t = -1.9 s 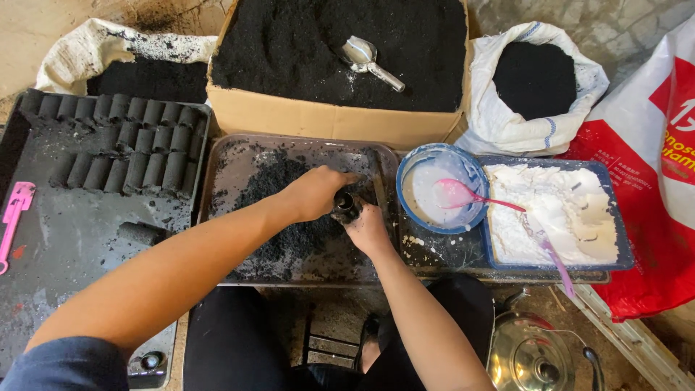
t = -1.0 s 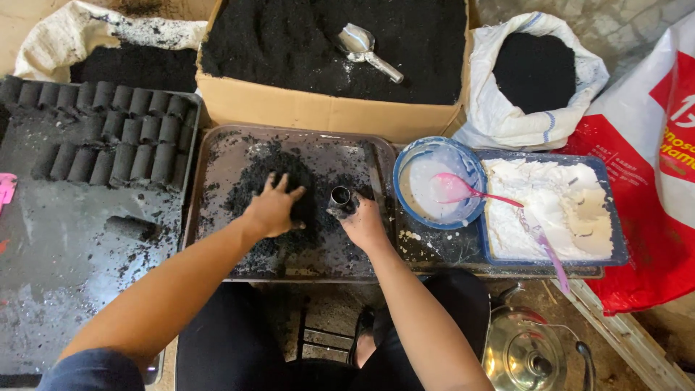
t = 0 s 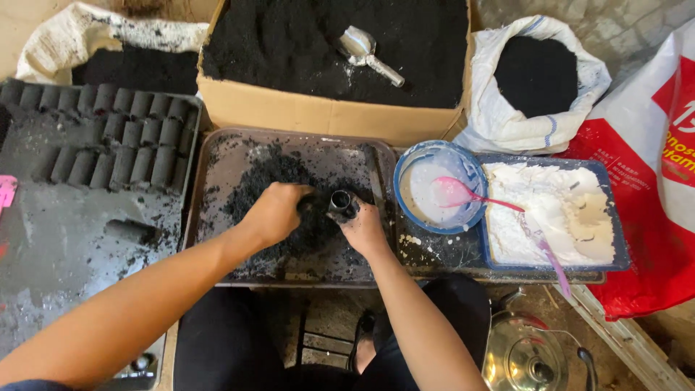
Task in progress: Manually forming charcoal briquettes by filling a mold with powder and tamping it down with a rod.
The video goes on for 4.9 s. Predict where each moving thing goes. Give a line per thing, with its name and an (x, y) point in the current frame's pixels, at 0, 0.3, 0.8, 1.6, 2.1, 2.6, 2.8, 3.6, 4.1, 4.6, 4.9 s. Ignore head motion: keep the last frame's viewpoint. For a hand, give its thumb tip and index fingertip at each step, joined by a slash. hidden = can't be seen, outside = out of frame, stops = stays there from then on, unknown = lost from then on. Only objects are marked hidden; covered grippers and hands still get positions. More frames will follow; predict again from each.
left hand: (299, 204)/(312, 198) (322, 196)/(336, 189) (325, 193)/(338, 188) (280, 215)/(271, 178) (299, 246)/(274, 201) (261, 218)/(270, 205) (273, 197)/(286, 182) (325, 191)/(330, 186) (324, 191)/(336, 179) (323, 193)/(342, 173) (325, 189)/(340, 175)
right hand: (330, 212)/(335, 198) (339, 214)/(341, 204) (344, 216)/(347, 219) (335, 219)/(341, 206) (338, 217)/(339, 203) (336, 212)/(337, 203) (330, 211)/(334, 203) (339, 213)/(341, 214) (339, 213)/(342, 217) (346, 217)/(347, 216) (335, 209)/(338, 202)

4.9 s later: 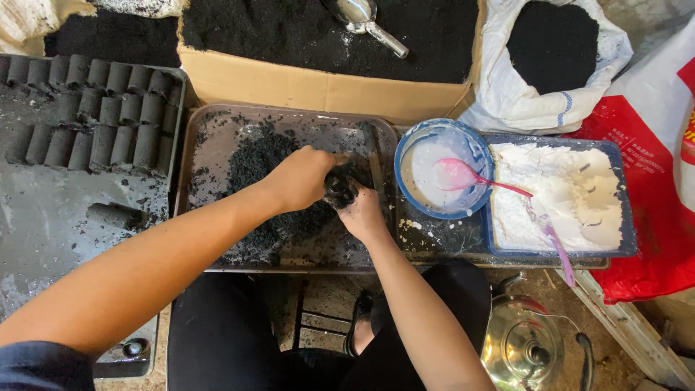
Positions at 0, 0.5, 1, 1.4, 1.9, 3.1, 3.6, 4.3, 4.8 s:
gray tamping rod: (381, 195) (381, 195) (381, 195) (381, 195) (381, 195) (371, 208) (356, 223) (353, 221) (415, 171)
left hand: (320, 175)/(337, 160) (327, 174)/(335, 156) (322, 176)/(320, 160) (322, 173)/(326, 172) (342, 199)/(344, 173) (344, 196)/(341, 182) (352, 193)/(348, 192) stops
right hand: (332, 196)/(336, 187) (327, 197)/(332, 187) (325, 195)/(333, 191) (335, 203)/(340, 201) (336, 199)/(336, 193) (361, 242)/(365, 217) (355, 251)/(358, 248) (364, 255)/(336, 227) (405, 174)/(429, 162)

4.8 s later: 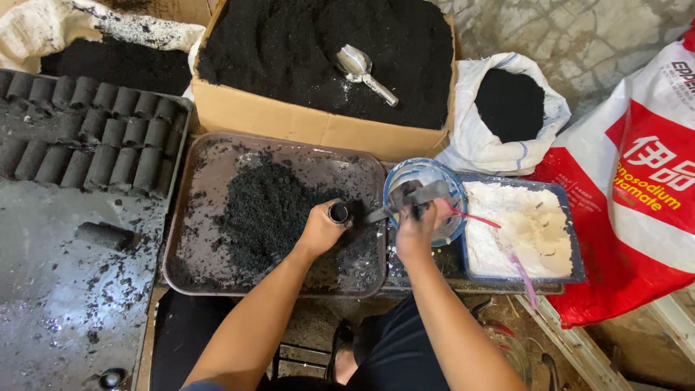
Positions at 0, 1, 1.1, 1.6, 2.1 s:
gray tamping rod: (407, 202) (419, 186) (415, 185) (406, 177) (405, 158)
right hand: (398, 204)/(420, 195) (409, 156)/(415, 168) (401, 164)/(408, 170) (381, 161)/(414, 151) (391, 137)/(409, 151)

